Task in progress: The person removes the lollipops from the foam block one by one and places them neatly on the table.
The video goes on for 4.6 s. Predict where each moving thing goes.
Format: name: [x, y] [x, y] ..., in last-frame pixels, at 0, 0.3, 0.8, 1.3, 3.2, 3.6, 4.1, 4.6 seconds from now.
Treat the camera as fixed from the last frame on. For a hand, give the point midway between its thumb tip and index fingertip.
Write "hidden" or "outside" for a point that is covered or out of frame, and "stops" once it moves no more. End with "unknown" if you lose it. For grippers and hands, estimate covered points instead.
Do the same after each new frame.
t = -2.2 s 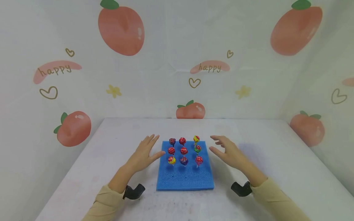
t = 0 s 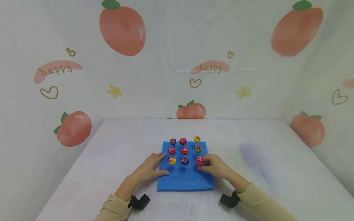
pink lollipop: [200, 161] [200, 161] [199, 160] [202, 158] [216, 146] [215, 145] [213, 147] [212, 148]
right hand: [197, 169] [196, 169] [196, 168] [197, 165] [213, 155] [214, 155] [213, 157] [212, 158]

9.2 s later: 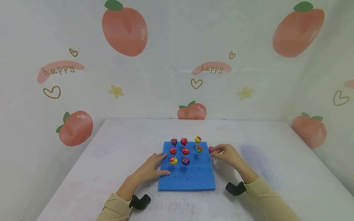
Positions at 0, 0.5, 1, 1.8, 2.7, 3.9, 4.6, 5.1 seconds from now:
green lollipop: [199, 149] [199, 149] [199, 150] [199, 149] [202, 145] [209, 145] [213, 145] [215, 145]
right hand: [210, 155] [201, 155] [199, 156] [197, 156] [200, 152] [207, 153] [211, 153] [214, 152]

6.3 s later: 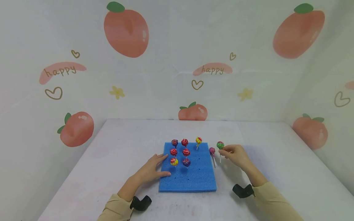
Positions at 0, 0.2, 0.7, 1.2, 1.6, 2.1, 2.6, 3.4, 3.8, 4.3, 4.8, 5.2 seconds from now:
right hand: [219, 153] [219, 154] [219, 155] [219, 156] [219, 157] [219, 158] [219, 158] [219, 159] [218, 159] [219, 158] [219, 156] [212, 149]

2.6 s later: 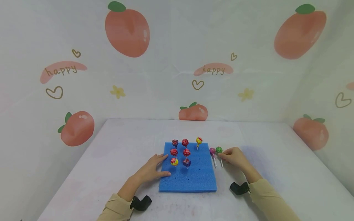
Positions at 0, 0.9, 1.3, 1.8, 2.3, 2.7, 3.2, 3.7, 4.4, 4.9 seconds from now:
right hand: [219, 159] [219, 159] [219, 159] [219, 159] [220, 156] [213, 149] [202, 145] [197, 147] [197, 145] [199, 144]

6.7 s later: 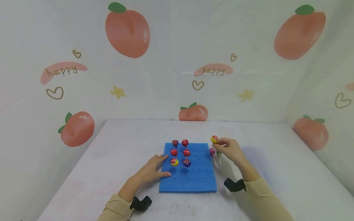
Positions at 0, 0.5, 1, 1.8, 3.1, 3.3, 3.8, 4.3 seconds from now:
yellow lollipop: [214, 139] [216, 140] [220, 141] [225, 143] [226, 148] stops
right hand: [212, 145] [215, 146] [218, 147] [224, 150] [226, 155] [226, 156] stops

